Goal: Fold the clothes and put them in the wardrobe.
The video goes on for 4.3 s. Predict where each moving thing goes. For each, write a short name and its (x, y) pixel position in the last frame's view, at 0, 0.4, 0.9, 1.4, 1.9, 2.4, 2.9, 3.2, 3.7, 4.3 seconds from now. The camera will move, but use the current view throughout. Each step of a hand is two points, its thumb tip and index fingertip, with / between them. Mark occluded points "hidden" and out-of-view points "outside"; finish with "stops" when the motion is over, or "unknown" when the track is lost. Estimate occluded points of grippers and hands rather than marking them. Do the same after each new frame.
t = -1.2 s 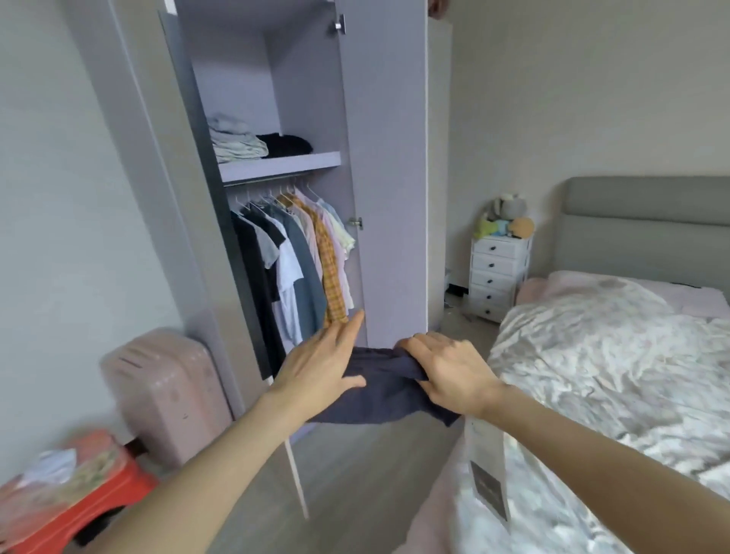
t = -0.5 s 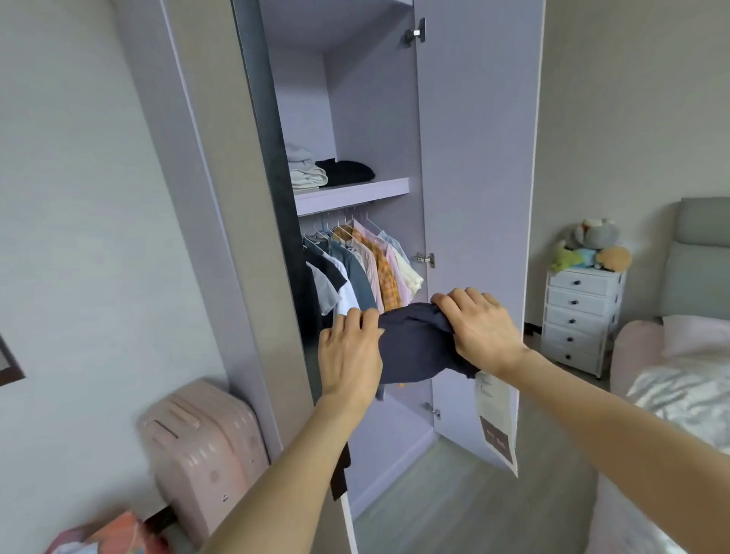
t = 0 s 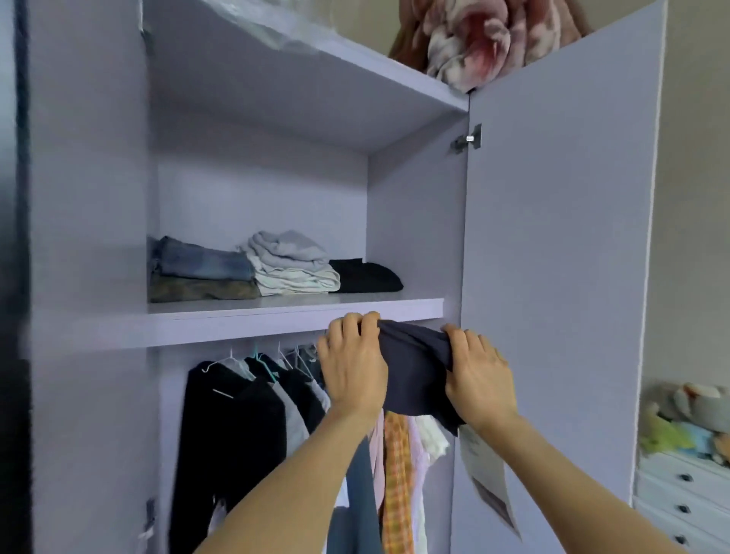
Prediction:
dark navy folded garment with tag: (412, 368) (382, 323) (346, 252) (294, 194) (290, 237) (303, 238) stops
plain wardrobe door: (553, 343) (553, 343) (553, 343) (553, 343) (553, 343) (553, 343) (553, 343) (553, 343) (568, 334) (464, 316)
left hand: (362, 342)/(370, 321) (356, 291)/(355, 281) (331, 223)/(328, 214) (270, 186)/(273, 181) (284, 233)/(284, 225) (311, 254)/(305, 232) (394, 351)/(389, 332) (514, 350)/(512, 324) (588, 327)/(595, 302) (431, 317)/(429, 288)
right hand: (461, 358)/(447, 325) (419, 311)/(407, 288) (377, 238)/(368, 223) (315, 190)/(308, 180) (297, 231)/(291, 227) (360, 256)/(353, 250) (447, 344)/(437, 340) (595, 348)/(576, 337) (634, 356)/(618, 354) (445, 346)/(442, 315)

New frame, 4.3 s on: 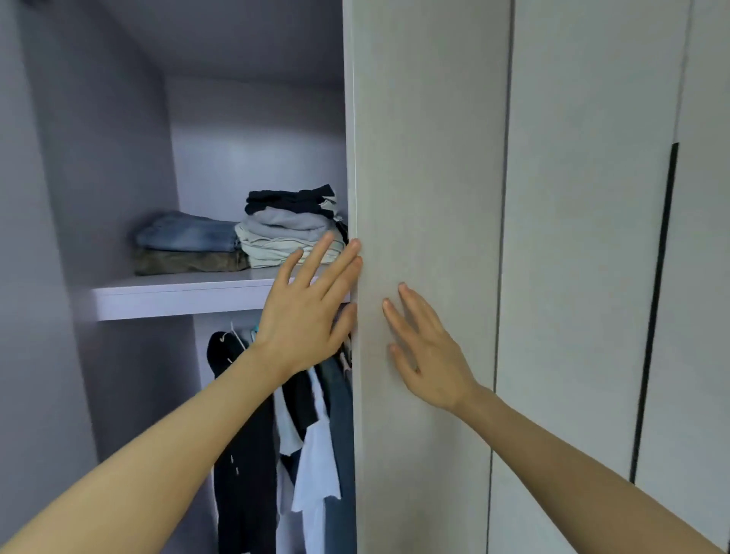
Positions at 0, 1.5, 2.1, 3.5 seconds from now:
plain wardrobe door: (427, 297) outside stops
wardrobe door with black handle strip: (34, 354) outside (129, 386) (193, 293)
left hand: (353, 300)/(355, 257) outside (208, 427)/(219, 368) (271, 363)/(273, 305)
right hand: (391, 340)/(388, 296) outside (245, 416)/(228, 372) (314, 333)/(306, 293)

